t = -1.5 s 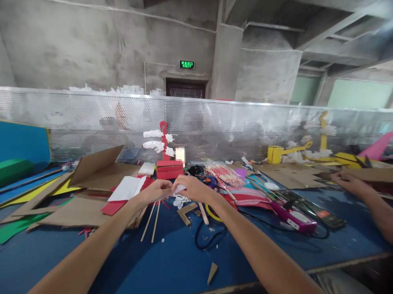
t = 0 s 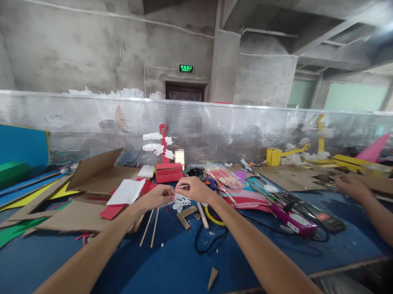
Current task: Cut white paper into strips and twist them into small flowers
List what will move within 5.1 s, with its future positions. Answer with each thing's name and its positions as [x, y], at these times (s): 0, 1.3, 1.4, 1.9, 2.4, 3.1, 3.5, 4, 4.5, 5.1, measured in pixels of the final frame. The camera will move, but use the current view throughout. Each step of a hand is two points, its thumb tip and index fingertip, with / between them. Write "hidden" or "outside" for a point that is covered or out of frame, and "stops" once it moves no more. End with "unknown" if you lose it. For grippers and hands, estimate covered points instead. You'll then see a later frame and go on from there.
white paper strip: [176, 192] [177, 188] [177, 187] [179, 185] [180, 184] [173, 189] stops
left hand: [177, 198]/[173, 199] [179, 195]/[175, 191] [179, 195]/[175, 190] [180, 195]/[180, 188] [179, 195]/[181, 190] [174, 185]/[174, 185] [173, 183]/[171, 182] [174, 184]/[173, 183] [173, 184]/[173, 181] [172, 186]/[174, 184]
right hand: [178, 191]/[177, 192] [178, 183]/[179, 185] [178, 182]/[179, 185] [181, 182]/[181, 185] [180, 182]/[180, 182] [177, 186]/[175, 187] [173, 190]/[174, 192] [173, 192]/[176, 194] stops

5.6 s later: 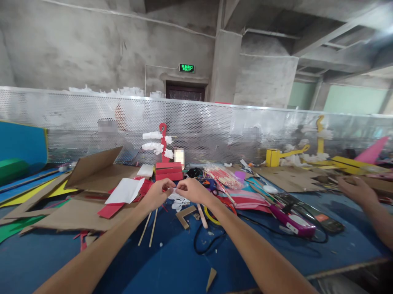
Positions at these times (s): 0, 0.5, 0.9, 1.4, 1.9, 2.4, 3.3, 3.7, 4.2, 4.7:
left hand: [173, 190]/[175, 189] [175, 191]/[175, 193] [177, 194]/[176, 195] [174, 193]/[173, 196] [176, 193]/[174, 197] [176, 191]/[174, 195] [177, 188]/[174, 193] stops
right hand: [176, 191]/[177, 193] [177, 191]/[178, 193] [176, 201]/[173, 192] [177, 195]/[175, 193] [178, 194]/[175, 193] [175, 190]/[176, 189] [176, 187]/[176, 187] [178, 185]/[178, 188] [175, 187]/[176, 188] [175, 187]/[176, 187]

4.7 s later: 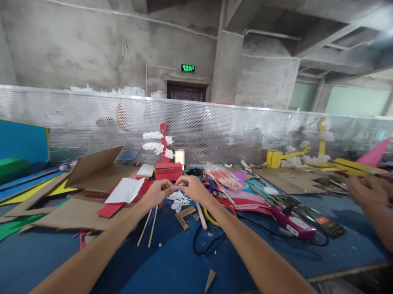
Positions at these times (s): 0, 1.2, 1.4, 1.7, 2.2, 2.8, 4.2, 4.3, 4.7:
right hand: [175, 187]/[176, 188] [177, 187]/[176, 186] [178, 185]/[177, 187] [177, 183]/[179, 190] [174, 187]/[176, 188] [175, 186]/[177, 189] [177, 184]/[183, 196] [177, 184]/[183, 196] [177, 189]/[177, 189]

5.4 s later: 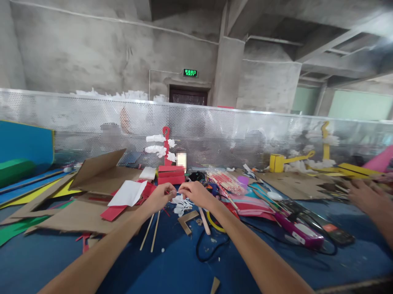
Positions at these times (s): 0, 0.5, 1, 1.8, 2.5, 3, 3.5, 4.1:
white paper strip: hidden hidden hidden hidden [191, 198] [188, 194] [179, 189] [175, 189]
left hand: [177, 193]/[175, 195] [176, 192]/[175, 195] [175, 193]/[174, 196] [175, 200]/[175, 199] [174, 199]/[176, 199] [180, 196]/[180, 191] [181, 193]/[178, 193] [175, 186]/[171, 186]
right hand: [180, 192]/[179, 196] [182, 190]/[182, 194] [180, 192]/[185, 201] [197, 204]/[194, 197] [200, 198]/[194, 197] [186, 189]/[183, 186] [177, 194]/[180, 189] [179, 194]/[179, 193]

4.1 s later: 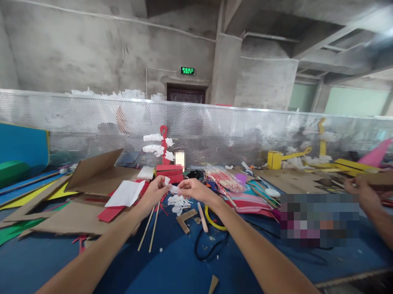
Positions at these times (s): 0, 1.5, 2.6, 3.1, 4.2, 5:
white paper strip: [173, 188] [178, 197] [176, 196] [177, 196] [179, 195] [180, 189]
left hand: [173, 184]/[169, 184] [179, 196]/[176, 198] [177, 199]/[175, 201] [174, 200]/[174, 202] [180, 200]/[174, 203] [180, 200]/[177, 201]
right hand: [177, 193]/[178, 192] [177, 209]/[177, 194] [178, 198]/[178, 199] [179, 196]/[178, 198] [182, 194]/[178, 193] [181, 190]/[181, 191]

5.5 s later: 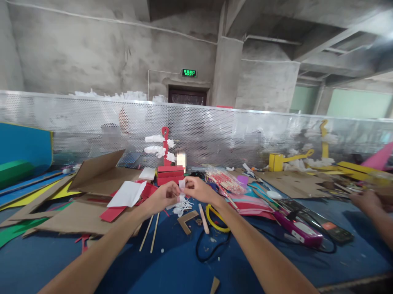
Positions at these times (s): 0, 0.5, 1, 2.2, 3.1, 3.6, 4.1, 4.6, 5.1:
white paper strip: [182, 187] [182, 188] [179, 193] [174, 192] [174, 194] [175, 194] [175, 193] stops
left hand: [182, 200]/[178, 196] [182, 198]/[183, 195] [181, 193]/[181, 194] [177, 188]/[177, 188] [177, 187]/[176, 188] [178, 187]/[176, 189] [177, 185]/[176, 188] [178, 186]/[177, 189] [177, 189]/[177, 187]
right hand: [182, 191]/[184, 190] [185, 192]/[182, 184] [183, 193]/[180, 194] [177, 196]/[179, 197] [178, 195]/[179, 198] [179, 197]/[178, 197] [178, 198]/[178, 198] [176, 194]/[177, 195] [178, 195]/[180, 199]

